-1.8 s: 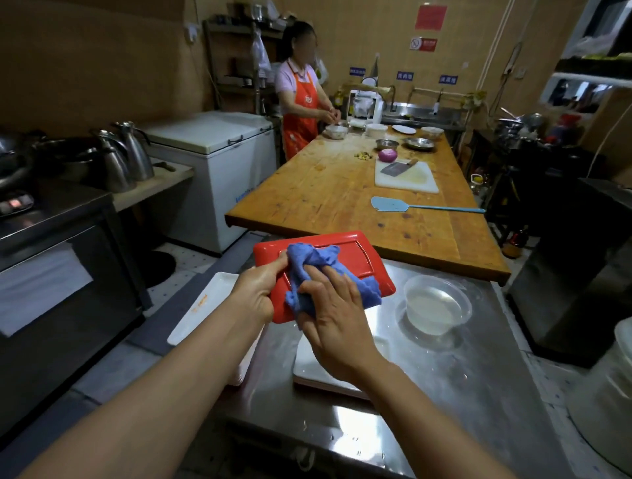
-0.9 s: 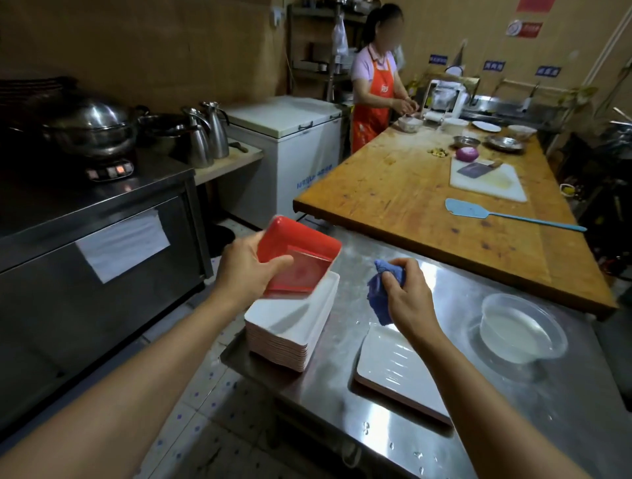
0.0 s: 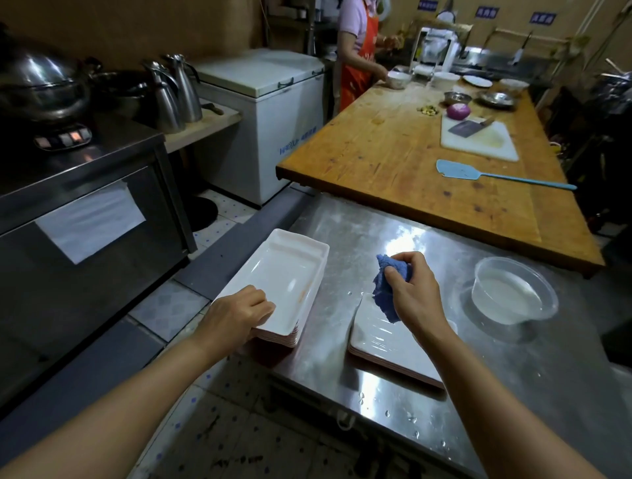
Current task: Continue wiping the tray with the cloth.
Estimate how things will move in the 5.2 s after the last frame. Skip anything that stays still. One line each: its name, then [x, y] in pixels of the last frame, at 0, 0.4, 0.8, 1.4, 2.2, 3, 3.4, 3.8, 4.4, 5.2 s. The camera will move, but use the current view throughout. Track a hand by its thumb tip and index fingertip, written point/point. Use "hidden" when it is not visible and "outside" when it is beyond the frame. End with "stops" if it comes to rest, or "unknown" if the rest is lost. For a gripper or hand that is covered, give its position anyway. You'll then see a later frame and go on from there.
blue cleaning cloth: [389, 284] [396, 295] [411, 309] [479, 332] [552, 333] [628, 321] outside outside [529, 273] [514, 256]
red and white rectangular tray: [397, 338] [397, 338] [397, 338] [403, 336] [446, 295] [563, 253] [576, 245] [561, 250] [568, 284] [499, 280]
left hand: [254, 323]/[260, 317] [273, 335]/[270, 305] [312, 307]/[287, 294] [358, 323]/[347, 320] [391, 285]/[389, 280] [501, 241]/[511, 231] [511, 237]/[521, 226] [493, 243]/[497, 234] [477, 289]/[496, 267] [419, 285]/[446, 258]
right hand: [390, 264]/[392, 263] [398, 277]/[399, 275] [414, 289]/[416, 291] [480, 315]/[482, 316] [561, 310]/[564, 312] outside outside outside [531, 288]/[523, 260] [523, 264]/[516, 251]

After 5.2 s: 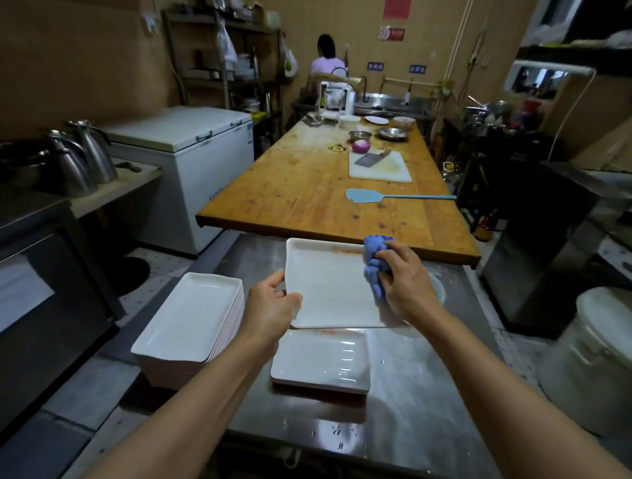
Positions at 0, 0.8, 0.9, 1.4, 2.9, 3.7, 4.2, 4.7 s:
blue cleaning cloth: [376, 262] [427, 281] [432, 278] [427, 246] [379, 251] [356, 261] [364, 260] [384, 260]
red and white rectangular tray: [344, 283] [361, 278] [365, 285] [371, 292] [346, 285] [330, 257] [333, 251] [353, 250]
left hand: [295, 301]/[309, 274] [327, 308]/[319, 286] [329, 298]/[316, 287] [349, 264]/[359, 275] [319, 254]/[332, 272] [301, 247]/[306, 258] [308, 244]/[308, 252] [284, 227]/[295, 201]
right hand: [383, 267]/[379, 258] [427, 277]/[425, 271] [434, 278]/[429, 269] [431, 253]/[418, 239] [380, 260]/[373, 251] [370, 308]/[356, 272] [370, 284]/[375, 276] [390, 270]/[396, 275]

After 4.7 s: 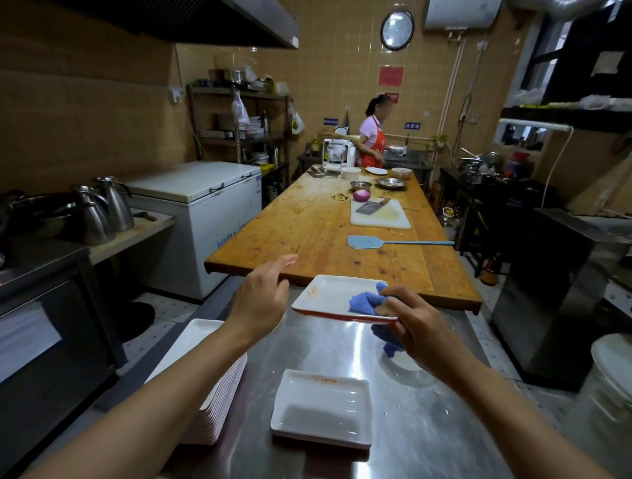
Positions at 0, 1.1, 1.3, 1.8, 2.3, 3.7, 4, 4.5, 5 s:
blue cleaning cloth: [374, 307] [411, 318] [405, 319] [373, 255] [325, 262] [402, 309] [391, 293] [372, 297] [315, 316]
red and white rectangular tray: [346, 298] [370, 280] [362, 284] [340, 315] [337, 341] [348, 314] [342, 315] [334, 319] [320, 313]
left hand: [284, 277]/[295, 254] [349, 286]/[340, 262] [354, 289]/[339, 264] [340, 301]/[328, 275] [336, 320]/[326, 295] [324, 269]/[308, 257] [319, 293]/[324, 280] [304, 304]/[304, 299] [292, 297]/[296, 303]
right hand: [379, 317]/[386, 321] [410, 281]/[399, 263] [402, 279]/[394, 264] [374, 255]/[377, 241] [330, 270]/[330, 259] [380, 321]/[391, 296] [375, 306]/[381, 286] [377, 306]/[368, 287] [305, 335]/[308, 301]

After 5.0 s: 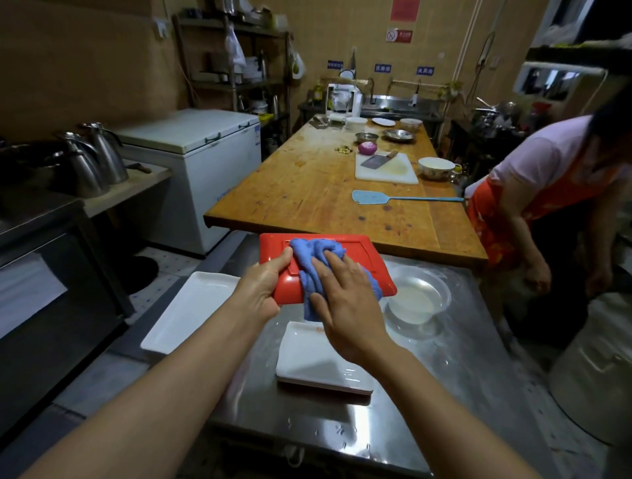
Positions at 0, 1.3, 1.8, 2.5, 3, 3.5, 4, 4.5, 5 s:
blue cleaning cloth: [322, 269] [260, 283] [274, 301] [285, 307] [318, 315] [350, 336] [358, 341] [322, 333] [296, 338]
red and white rectangular tray: [326, 267] [182, 286] [191, 317] [200, 313] stops
left hand: [297, 249]/[301, 256] [169, 305]/[169, 296] [156, 355]/[164, 355] [185, 375]/[185, 340] [258, 337]/[257, 320] [282, 356]/[277, 351] [275, 355]/[275, 353] [281, 357]/[275, 352] [282, 360]/[276, 351]
right hand: [311, 288]/[315, 253] [261, 261]/[256, 267] [275, 280]/[271, 285] [284, 287]/[281, 293] [323, 292]/[318, 298] [348, 311]/[357, 318] [358, 349]/[359, 344] [321, 338]/[320, 332] [299, 347]/[299, 352]

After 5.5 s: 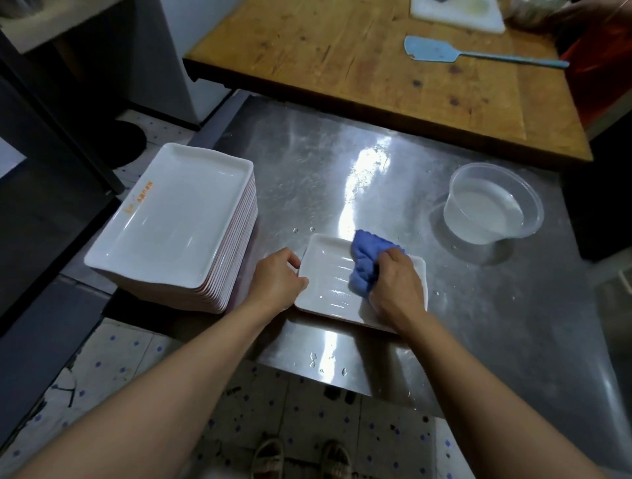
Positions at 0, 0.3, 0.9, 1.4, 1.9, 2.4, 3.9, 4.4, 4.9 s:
blue cleaning cloth: [370, 259] [328, 277] [393, 297] [400, 304] [450, 313] [482, 315] [538, 202] [540, 257] [600, 246]
red and white rectangular tray: [361, 282] [361, 282] [361, 282] [361, 282] [361, 282] [368, 283] [410, 271] [437, 221] [465, 259]
left hand: [303, 280]/[299, 270] [297, 276]/[299, 271] [294, 275]/[298, 261] [294, 280]/[300, 261] [366, 312]/[358, 293] [351, 322]/[370, 322] [385, 228]/[405, 231] [386, 194]/[405, 192] [522, 200]/[473, 110]
right hand: [371, 274]/[369, 259] [327, 297]/[312, 277] [400, 313]/[393, 302] [411, 312]/[395, 303] [460, 314]/[456, 303] [496, 316]/[490, 306] [524, 222]/[529, 187] [493, 271]/[554, 227] [561, 308]/[603, 232]

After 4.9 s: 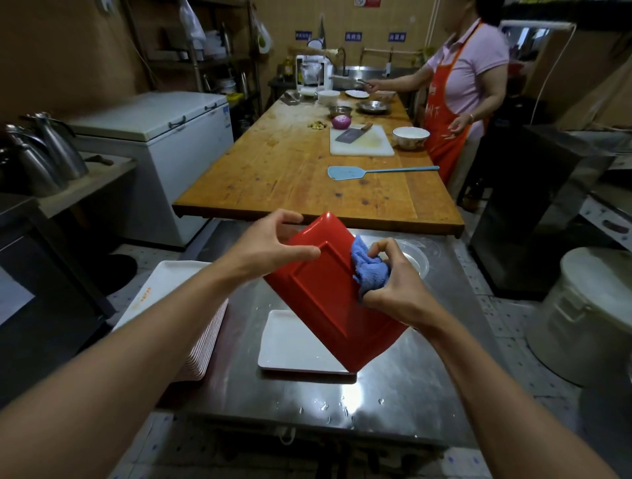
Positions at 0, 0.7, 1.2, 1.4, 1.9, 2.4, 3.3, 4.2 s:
blue cleaning cloth: [368, 268] [340, 256] [354, 252] [353, 270] [300, 291] [288, 282] [241, 281] [251, 294]
red and white rectangular tray: [334, 291] [314, 288] [307, 286] [296, 281] [300, 281] [243, 296] [167, 290] [172, 309]
left hand: [320, 253]/[305, 220] [289, 269]/[286, 252] [275, 275]/[274, 266] [269, 273]/[267, 270] [267, 269]/[269, 275] [214, 285]/[211, 287] [142, 323]/[127, 325] [160, 371]/[150, 348]
right hand: [364, 301]/[368, 261] [346, 278]/[343, 252] [360, 286]/[344, 247] [360, 304]/[344, 260] [297, 325]/[288, 288] [307, 307]/[284, 272] [250, 292]/[232, 280] [260, 305]/[243, 293]

